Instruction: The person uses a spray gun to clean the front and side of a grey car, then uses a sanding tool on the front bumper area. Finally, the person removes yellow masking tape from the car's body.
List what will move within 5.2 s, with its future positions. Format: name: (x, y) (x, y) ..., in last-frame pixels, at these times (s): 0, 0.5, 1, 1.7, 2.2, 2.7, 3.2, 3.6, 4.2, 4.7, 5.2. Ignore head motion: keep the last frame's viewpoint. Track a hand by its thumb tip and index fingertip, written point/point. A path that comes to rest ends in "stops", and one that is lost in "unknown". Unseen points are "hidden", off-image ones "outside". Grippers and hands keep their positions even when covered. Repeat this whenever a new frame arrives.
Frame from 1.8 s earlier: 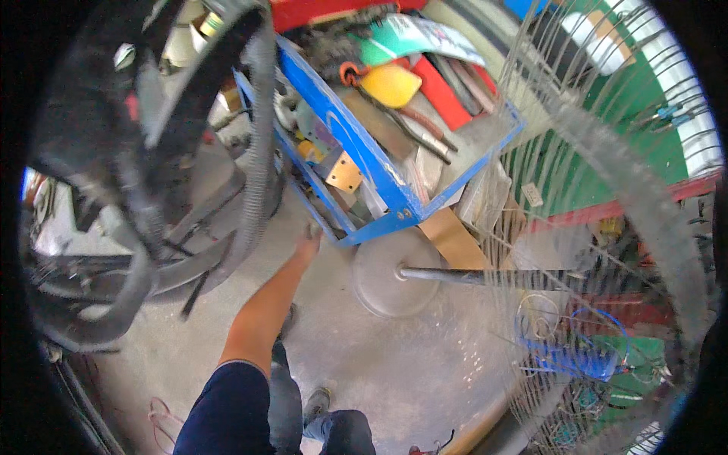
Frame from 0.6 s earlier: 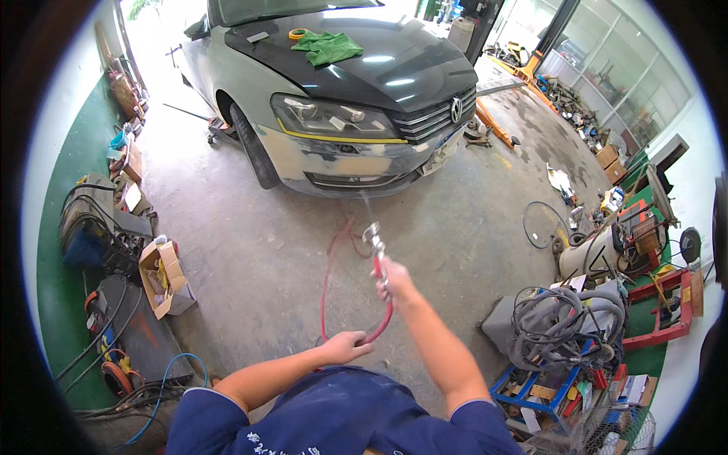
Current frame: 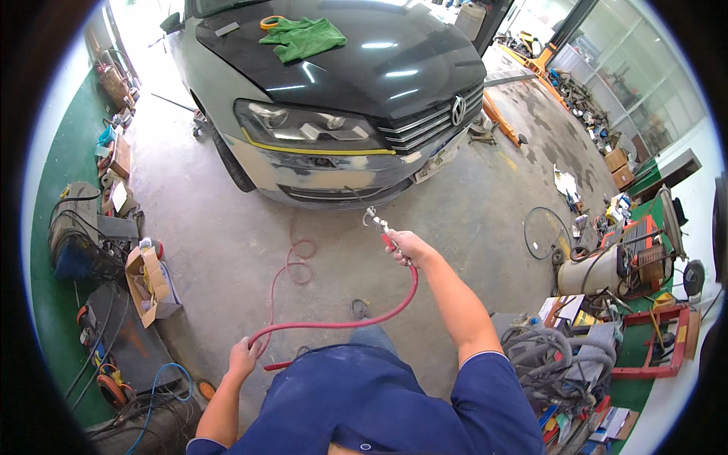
metal air blow gun with red handle: (379, 226) (459, 195) (417, 235) (369, 253) (386, 232) (324, 224) (280, 225) (247, 216) (210, 176) (199, 167) (170, 114)
red air hose: (339, 325) (379, 286) (363, 291) (333, 318) (317, 315) (281, 315) (236, 288) (205, 281) (179, 240) (166, 194) (146, 172)
left hand: (260, 341)/(254, 347) (317, 313)/(307, 322) (326, 304)/(319, 318) (300, 333)/(298, 346) (247, 343)/(247, 352) (202, 341)/(209, 350) (160, 289)/(165, 301) (138, 261)/(144, 271) (113, 225)/(118, 233) (96, 188)/(101, 195) (97, 150)/(100, 157)
right hand: (389, 229)/(390, 243) (461, 197)/(455, 206) (422, 232)/(422, 243) (376, 263)/(379, 272) (388, 245)/(383, 254) (331, 229)/(330, 239) (280, 232)/(283, 244) (246, 226)/(249, 235) (202, 190)/(209, 194) (198, 169)/(193, 174) (166, 120)/(164, 127)

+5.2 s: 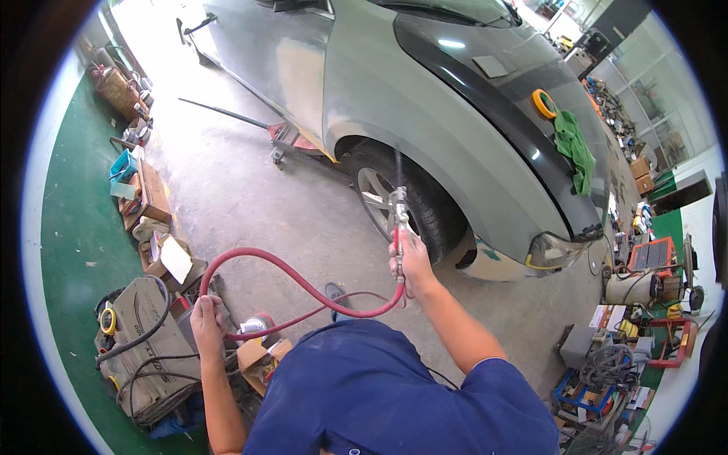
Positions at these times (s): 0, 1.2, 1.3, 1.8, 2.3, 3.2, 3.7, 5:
metal air blow gun with red handle: (399, 214) (308, 174) (296, 174) (256, 126) (226, 88) (211, 66) (192, 25) (217, 33)
red air hose: (300, 280) (217, 201) (214, 190) (187, 156) (175, 129) (165, 105) (168, 74) (172, 77)
left hand: (202, 295)/(218, 304) (161, 197)/(166, 208) (159, 191)/(163, 201) (147, 148)/(150, 157) (140, 129)/(142, 137) (144, 105)/(146, 112) (152, 92)/(155, 99) (154, 84)/(157, 90)
right hand: (401, 230)/(391, 239) (303, 176)/(299, 187) (296, 171)/(292, 181) (246, 134)/(250, 143) (222, 92)/(227, 101) (202, 75)/(208, 81) (190, 28)/(193, 35) (210, 40)/(209, 48)

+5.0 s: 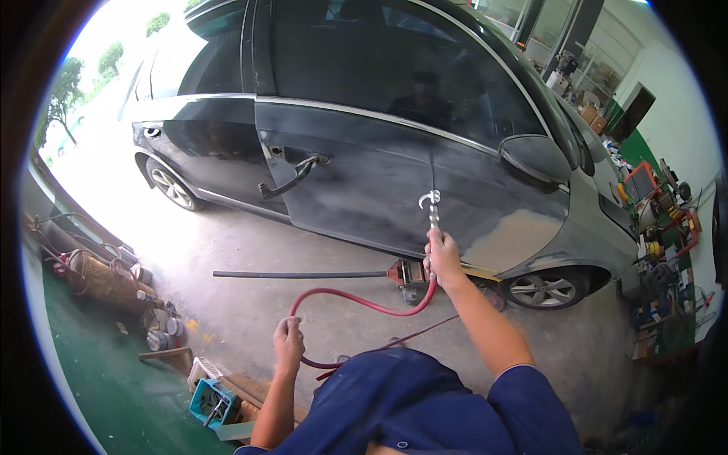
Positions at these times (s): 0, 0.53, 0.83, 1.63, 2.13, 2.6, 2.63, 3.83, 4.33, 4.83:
metal air blow gun with red handle: (433, 213) (493, 244) (517, 256) (548, 264) (486, 279) (458, 281) (472, 277) (422, 285) (372, 263) (353, 256)
red air hose: (366, 303) (395, 309) (413, 308) (452, 323) (435, 334) (419, 331) (418, 330) (372, 333) (351, 333) (337, 346)
left hand: (293, 317)/(302, 322) (315, 311)/(322, 317) (332, 309)/(336, 314) (366, 312)/(367, 315) (365, 310)/(364, 312) (368, 310)/(363, 312) (367, 309)/(364, 311) (343, 325)/(339, 324) (334, 334)/(330, 334) (303, 342)/(301, 343)
right hand: (434, 228)/(426, 238) (479, 254)/(467, 260) (503, 262)/(491, 268) (545, 273)/(534, 279) (502, 290)/(490, 297) (470, 291)/(463, 301) (476, 290)/(468, 298) (429, 291)/(421, 302) (374, 277)/(375, 281) (358, 265)/(360, 272)

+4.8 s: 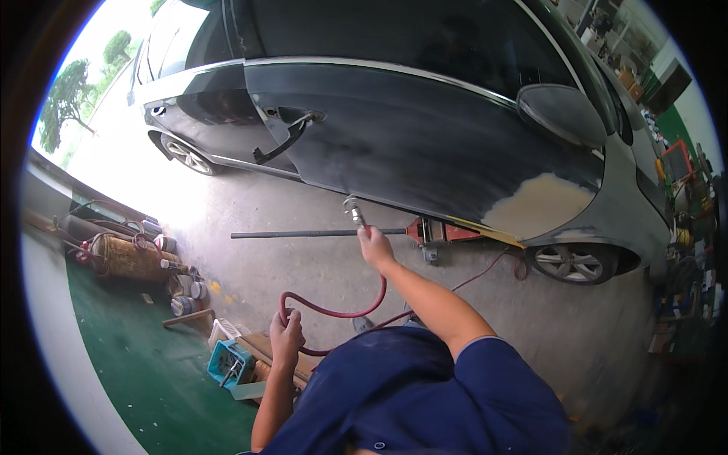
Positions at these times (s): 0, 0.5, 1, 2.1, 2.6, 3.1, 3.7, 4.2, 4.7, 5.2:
metal air blow gun with red handle: (357, 216) (304, 155) (255, 53) (306, 278) (325, 322) (399, 282) (391, 301) (414, 322) (411, 290) (302, 314)
red air hose: (334, 314) (330, 278) (271, 202) (361, 282) (309, 306) (364, 292) (367, 270) (434, 263) (441, 259) (376, 271)
left hand: (296, 311)/(295, 311) (283, 305)/(284, 304) (273, 294)/(274, 288) (246, 292)/(247, 287) (249, 319)/(254, 315) (283, 379)/(290, 379) (280, 374)/(285, 376) (292, 385)/(296, 387) (300, 382)/(303, 385) (306, 391)/(312, 394)
right hand: (362, 227)/(366, 233) (319, 169)/(336, 176) (257, 68)/(275, 84) (320, 274)/(333, 275) (325, 309)/(333, 306) (408, 271)/(417, 270) (392, 290)/(411, 285) (418, 325)/(431, 321) (417, 296)/(429, 301) (308, 310)/(319, 312)

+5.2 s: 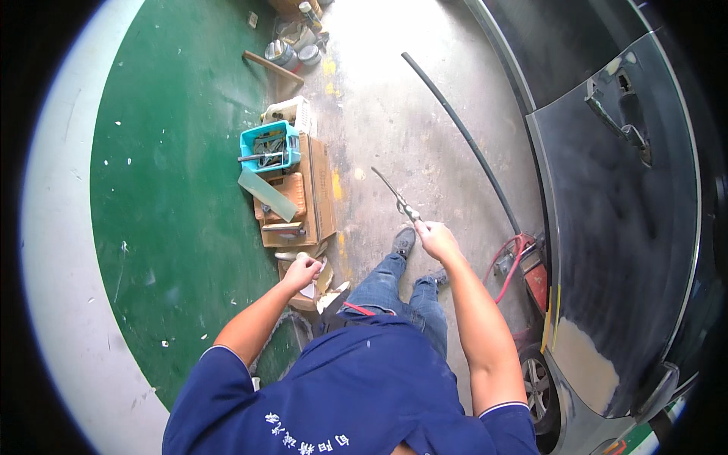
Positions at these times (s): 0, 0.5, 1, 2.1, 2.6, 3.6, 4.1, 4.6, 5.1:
metal air blow gun with red handle: (408, 212) (493, 203) (467, 300) (537, 415) (517, 424) (515, 380) (506, 380) (507, 399) (543, 430)
red air hose: (508, 275) (518, 267) (504, 337) (502, 408) (497, 398) (500, 376) (488, 385) (492, 398) (512, 433)
left hand: (320, 263)/(320, 269) (315, 255)/(315, 259) (355, 182)/(351, 193) (474, 257)/(464, 266) (497, 306)/(485, 302) (418, 370)/(408, 366) (427, 382)/(417, 378) (431, 381)/(421, 377) (428, 377)/(419, 372)
right hand: (421, 220)/(422, 228) (479, 215)/(474, 229) (473, 305)/(462, 314) (529, 425)/(524, 417) (514, 422)/(506, 416) (509, 383)/(498, 378) (504, 387)/(493, 382) (497, 407)/(491, 400) (533, 434)/(530, 425)

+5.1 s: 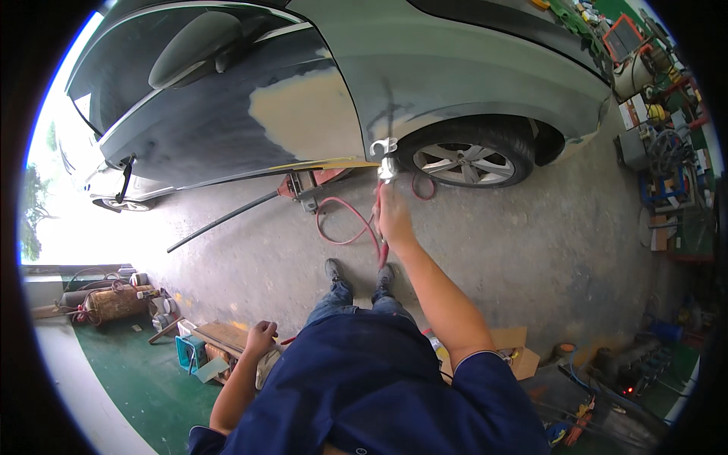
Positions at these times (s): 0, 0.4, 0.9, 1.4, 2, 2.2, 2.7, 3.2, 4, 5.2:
metal air blow gun with red handle: (386, 168) (423, 180) (424, 244) (535, 307) (602, 328) (606, 344) (573, 422) (548, 429) hidden hidden
red air hose: (370, 230) (363, 257) (405, 298) (507, 306) (600, 317) (617, 318) (556, 385) (565, 388) (565, 405) hidden
red and silver pneumatic sander: hidden hidden (540, 448) (540, 448) (540, 448) (540, 448) (540, 448) (540, 448) outside (474, 420)
left hand: (274, 324)/(275, 330) (277, 303)/(278, 309) (394, 256)/(409, 241) (525, 309)/(534, 290) (595, 328)/(602, 315) (598, 348)/(604, 339) (575, 421)/(575, 423) (548, 435)/(546, 434) (558, 454)/outside (482, 427)/(452, 426)
right hand: (374, 191)/(373, 195) (425, 188)/(409, 194) (421, 277)/(420, 284) (514, 348)/(519, 334) (589, 354)/(583, 349) (587, 368)/(580, 364) (537, 405)/(537, 398) (550, 401)/(550, 392) (552, 413)/(549, 410) (484, 364)/(467, 369)

